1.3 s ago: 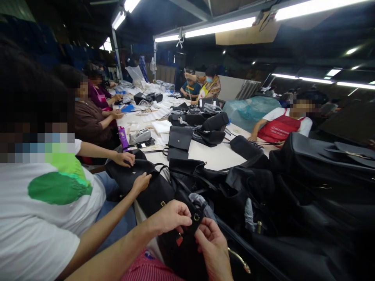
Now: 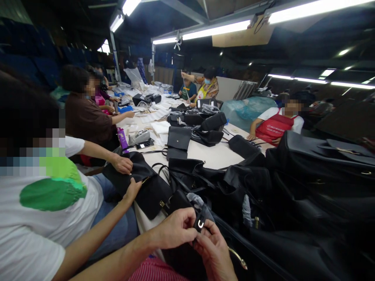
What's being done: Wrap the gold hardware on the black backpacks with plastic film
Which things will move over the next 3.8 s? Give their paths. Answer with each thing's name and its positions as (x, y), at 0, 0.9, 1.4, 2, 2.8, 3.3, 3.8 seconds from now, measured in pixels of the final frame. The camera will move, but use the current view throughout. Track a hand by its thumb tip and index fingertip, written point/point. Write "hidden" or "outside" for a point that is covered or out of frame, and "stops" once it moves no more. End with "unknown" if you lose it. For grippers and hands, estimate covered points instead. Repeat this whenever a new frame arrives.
black backpack with gold hardware: (192, 246) (193, 244) (193, 247) (196, 245) (189, 233) (191, 235) (205, 242)
left hand: (192, 234)/(193, 229) (199, 235)/(194, 227) (196, 228)/(192, 220) (197, 229)/(202, 235) (186, 187)/(187, 193) (197, 212)/(194, 215) (205, 211)/(202, 212)
right hand: (197, 230)/(200, 223) (197, 233)/(200, 223) (194, 235)/(202, 228) (195, 237)/(204, 232) (176, 236)/(187, 237) (166, 252)/(170, 244) (184, 258)/(179, 253)

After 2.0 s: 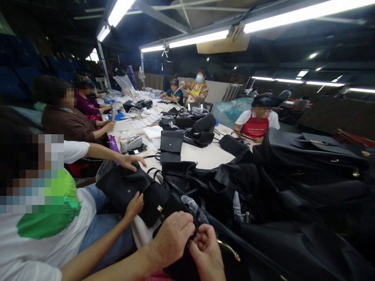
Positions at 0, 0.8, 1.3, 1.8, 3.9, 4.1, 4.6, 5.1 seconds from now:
black backpack with gold hardware: (189, 246) (181, 234) (184, 236) (198, 242) (203, 245) (190, 239) (183, 239) (178, 232)
translucent plastic film piece: hidden hidden hidden hidden (216, 265) (195, 252) (179, 249) (171, 243)
left hand: (189, 230)/(194, 235) (177, 190)/(178, 195) (188, 213)/(185, 216) (196, 211)/(194, 213) (199, 241)/(199, 252) (191, 241)/(191, 248) (175, 236)/(176, 218) (167, 241)/(168, 218)
right hand: (188, 238)/(197, 232) (168, 239)/(179, 239) (160, 257)/(164, 248) (178, 261)/(173, 256) (216, 264)/(211, 254) (188, 247)/(185, 239) (182, 235)/(177, 233) (179, 229)/(176, 229)

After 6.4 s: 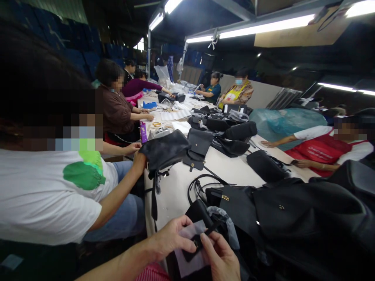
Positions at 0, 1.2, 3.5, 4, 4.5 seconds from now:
black backpack with gold hardware: (206, 246) (203, 246) (209, 264) (207, 262) (203, 256)
translucent plastic film piece: (192, 248) (193, 255) (223, 278) (220, 269) (199, 264)
left hand: (194, 253)/(194, 232) (191, 251)/(189, 248) (225, 248)/(223, 245) (225, 269)/(225, 272) (208, 252)/(208, 259)

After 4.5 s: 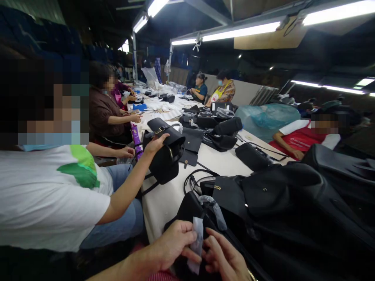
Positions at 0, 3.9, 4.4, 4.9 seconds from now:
black backpack with gold hardware: (199, 238) (231, 262) (233, 268) (211, 240)
translucent plastic film piece: (196, 246) (222, 250) (220, 245) (211, 231)
left hand: (203, 234)/(204, 241) (231, 240)/(221, 235) (231, 239)/(220, 234) (208, 229)/(207, 238)

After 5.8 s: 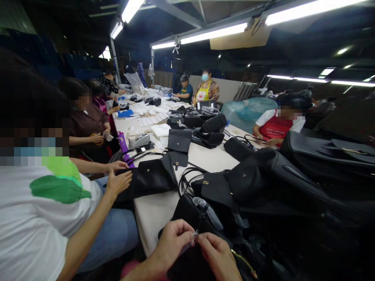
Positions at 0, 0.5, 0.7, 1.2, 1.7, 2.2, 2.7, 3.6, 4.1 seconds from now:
black backpack with gold hardware: (195, 236) (194, 239) (192, 239) (187, 241) (187, 242) (188, 244) (188, 245) (186, 249) (185, 249)
translucent plastic film piece: (192, 238) (184, 254) (182, 258) (178, 257) (180, 256) (181, 265) (184, 260) (178, 275) (177, 278)
left hand: (194, 234)/(194, 238) (194, 233)/(187, 235) (194, 236)/(184, 238) (188, 239)/(181, 236) (188, 241)/(182, 244) (189, 229)/(184, 234) (183, 235)/(181, 244) (185, 255)/(176, 248) (185, 258)/(176, 252)
right hand: (196, 233)/(195, 250) (195, 233)/(195, 233) (195, 234)/(194, 230) (197, 228)/(189, 222) (186, 239)/(183, 245) (189, 244)/(187, 245) (187, 237)/(192, 243) (185, 244)/(179, 244) (185, 252)/(180, 252)

